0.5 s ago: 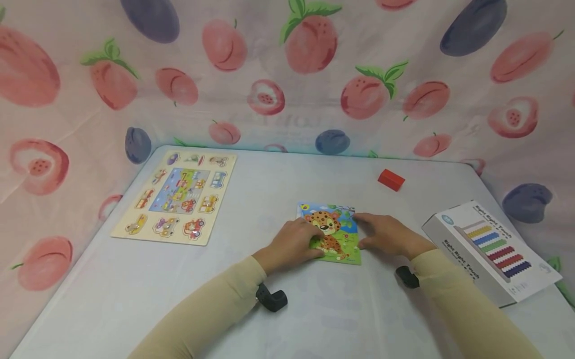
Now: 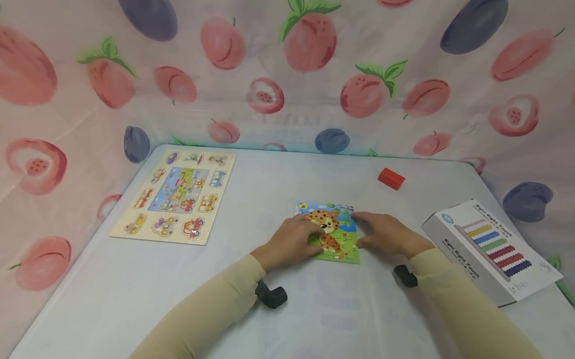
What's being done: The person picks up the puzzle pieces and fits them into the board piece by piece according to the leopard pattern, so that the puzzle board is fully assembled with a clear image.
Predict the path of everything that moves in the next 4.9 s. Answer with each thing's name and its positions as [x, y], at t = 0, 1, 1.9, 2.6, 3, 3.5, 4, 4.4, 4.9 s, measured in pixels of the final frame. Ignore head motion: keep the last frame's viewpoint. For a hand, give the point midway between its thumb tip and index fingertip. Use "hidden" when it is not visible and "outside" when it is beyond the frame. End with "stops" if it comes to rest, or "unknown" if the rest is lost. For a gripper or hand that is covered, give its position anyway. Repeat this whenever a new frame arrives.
small green jigsaw piece: hidden hidden [283, 244] [279, 245] [277, 236] [295, 236] [316, 241] [332, 240] [342, 242]
left hand: [326, 244] [315, 241] [285, 242] [275, 244] [273, 236] [291, 236] [314, 242] [328, 245] [337, 245]

